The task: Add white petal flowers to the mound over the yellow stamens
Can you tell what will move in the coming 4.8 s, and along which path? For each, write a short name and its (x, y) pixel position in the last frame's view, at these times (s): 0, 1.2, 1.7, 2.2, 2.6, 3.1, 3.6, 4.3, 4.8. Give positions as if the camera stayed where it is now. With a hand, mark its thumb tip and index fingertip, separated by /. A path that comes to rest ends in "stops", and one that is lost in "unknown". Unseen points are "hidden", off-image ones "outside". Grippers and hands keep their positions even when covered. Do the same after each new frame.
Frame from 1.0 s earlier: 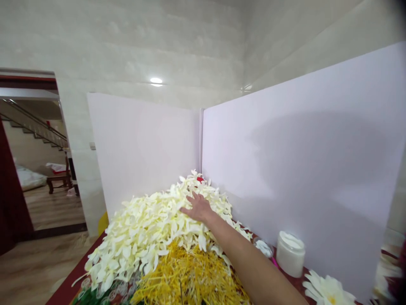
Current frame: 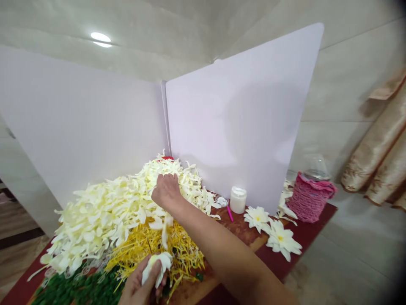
pink-handled glue applicator: (230, 213) hidden hidden hidden (226, 211) (178, 269) (175, 271) stops
white petal piece: (164, 227) (163, 238) stops
right hand: (156, 190)/(159, 183) (228, 212)/(226, 211) (225, 215)/(226, 209) (229, 211)/(228, 211) (222, 214)/(219, 208) (194, 277)/(175, 270) (191, 278)/(174, 272) (196, 282)/(175, 273) (193, 282)/(175, 272)

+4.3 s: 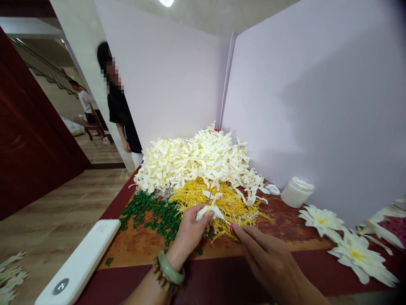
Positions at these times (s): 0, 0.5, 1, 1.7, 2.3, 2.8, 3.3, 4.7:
pink-handled glue applicator: (232, 226) (230, 225) (254, 215) (284, 204) stops
white petal piece: hidden hidden (253, 195) (249, 198) (235, 197) (215, 189) (216, 203) hidden
left hand: (215, 211)/(213, 218) (218, 212)/(215, 219) (215, 211)/(213, 216) (213, 210)/(210, 215) (216, 213)/(215, 219) (212, 209)/(215, 210) (208, 206)/(211, 207) (214, 210)/(215, 216)
right hand: (249, 242)/(231, 226) (246, 240)/(231, 225) (287, 203)/(282, 202) (253, 206)/(251, 202) (237, 188)/(237, 194) (214, 188)/(208, 195) (213, 200)/(210, 203) (223, 195)/(223, 195)

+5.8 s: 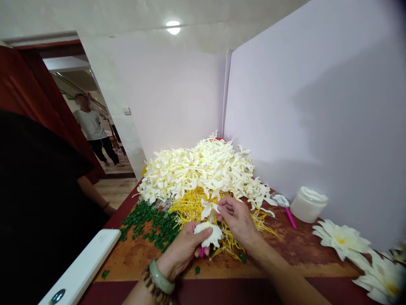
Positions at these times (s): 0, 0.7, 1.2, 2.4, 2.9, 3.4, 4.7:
partly assembled white flower: (209, 233) (208, 232) (205, 228) (201, 225) (197, 222) (186, 209) (192, 213)
pink-handled awl: (202, 251) (201, 250) (198, 249) (197, 242) hidden hidden (196, 224)
white petal piece: (210, 208) (209, 208) (201, 219) hidden hidden hidden hidden
left hand: (214, 228)/(216, 239) (212, 227)/(215, 238) (210, 225)/(212, 234) (207, 225)/(205, 208) (203, 219)/(202, 220) (187, 208)/(190, 205) (180, 204)/(185, 202)
right hand: (218, 206)/(217, 209) (218, 207)/(216, 210) (214, 215)/(209, 219) (213, 217)/(207, 221) (211, 219)/(206, 222) (193, 232)/(191, 230) (194, 226)/(196, 235)

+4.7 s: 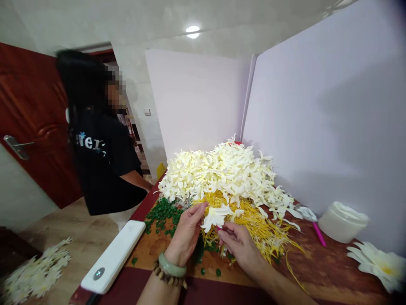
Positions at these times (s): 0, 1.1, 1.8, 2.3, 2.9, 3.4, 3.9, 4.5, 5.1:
partly assembled white flower: (216, 216) (218, 219) (226, 223) (233, 228) (234, 224) (234, 224) (251, 209) (254, 207) (244, 214)
white petal piece: hidden hidden hidden hidden hidden hidden hidden (233, 197) (213, 207)
left hand: (206, 206)/(210, 205) (215, 213)/(217, 210) (224, 220)/(226, 217) (234, 227)/(236, 225) (232, 225)/(233, 217) (234, 227)/(235, 218) (234, 206)/(230, 201) (237, 191)/(232, 200) (222, 210)/(213, 201)
right hand: (218, 229)/(220, 238) (223, 225)/(217, 229) (227, 222)/(219, 222) (231, 216)/(223, 224) (233, 216)/(226, 225) (232, 217)/(228, 224) (255, 200)/(255, 211) (265, 198)/(255, 205) (246, 206)/(247, 217)

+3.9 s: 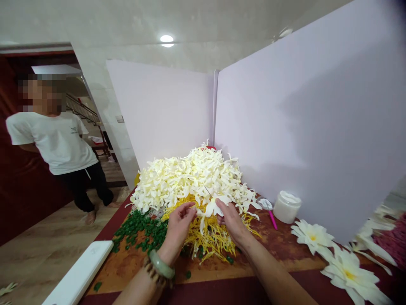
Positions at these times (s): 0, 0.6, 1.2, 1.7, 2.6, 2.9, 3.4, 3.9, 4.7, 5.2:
partly assembled white flower: (213, 208) (216, 206) (207, 214) (202, 206) (198, 208) (198, 208) (201, 207) (202, 208) (198, 210) (196, 215)
white petal piece: hidden (198, 199) (183, 211) (181, 214) (184, 211) (184, 211) (181, 209) stops
left hand: (198, 207)/(197, 203) (202, 194)/(199, 202) (189, 213)/(182, 206) (185, 212)/(182, 208) (185, 213)/(185, 207) (185, 212)/(184, 205) (184, 214)/(179, 201) (183, 214)/(177, 207) (182, 212)/(180, 216) (184, 213)/(189, 214)
right hand: (216, 199)/(216, 209) (223, 196)/(217, 204) (208, 205)/(210, 216) (208, 212)/(209, 211) (209, 214)/(203, 213) (210, 215)/(201, 214) (211, 219)/(201, 211) (210, 219)/(201, 214) (208, 220)/(199, 216) (206, 220)/(198, 217)

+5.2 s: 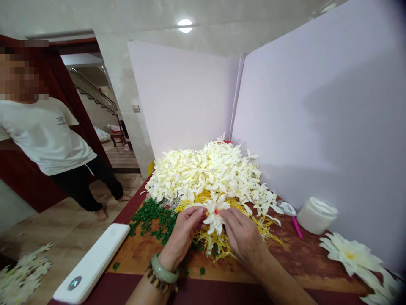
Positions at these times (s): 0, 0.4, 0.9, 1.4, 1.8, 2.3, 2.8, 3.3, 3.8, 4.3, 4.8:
partly assembled white flower: (215, 213) (214, 212) (215, 213) (214, 214) (215, 213) (212, 215) (227, 203) (232, 200) (252, 215) (228, 263) (224, 254)
pink-handled awl: (218, 213) (218, 213) (223, 212) (223, 213) (221, 213) (215, 214) (225, 219) (238, 225) (253, 233) (247, 263) (234, 254)
small green plastic calyx: hidden hidden hidden hidden hidden hidden hidden hidden (183, 269) (200, 252) (203, 248)
left hand: (203, 209)/(207, 211) (210, 218)/(208, 212) (209, 216)/(208, 213) (209, 217)/(208, 213) (207, 212)/(210, 210) (207, 213)/(211, 218) (204, 214)/(205, 211) (173, 226)/(172, 233) (188, 276)/(190, 266) (201, 255)/(200, 246) (206, 253)/(204, 244)
right hand: (227, 220)/(217, 215) (225, 220)/(217, 217) (228, 214)/(219, 212) (226, 214)/(219, 213) (226, 217)/(218, 215) (222, 221)/(212, 217) (232, 205)/(231, 203) (236, 204)/(239, 210) (252, 229)/(261, 239) (238, 262)/(236, 269) (234, 256)/(231, 263)

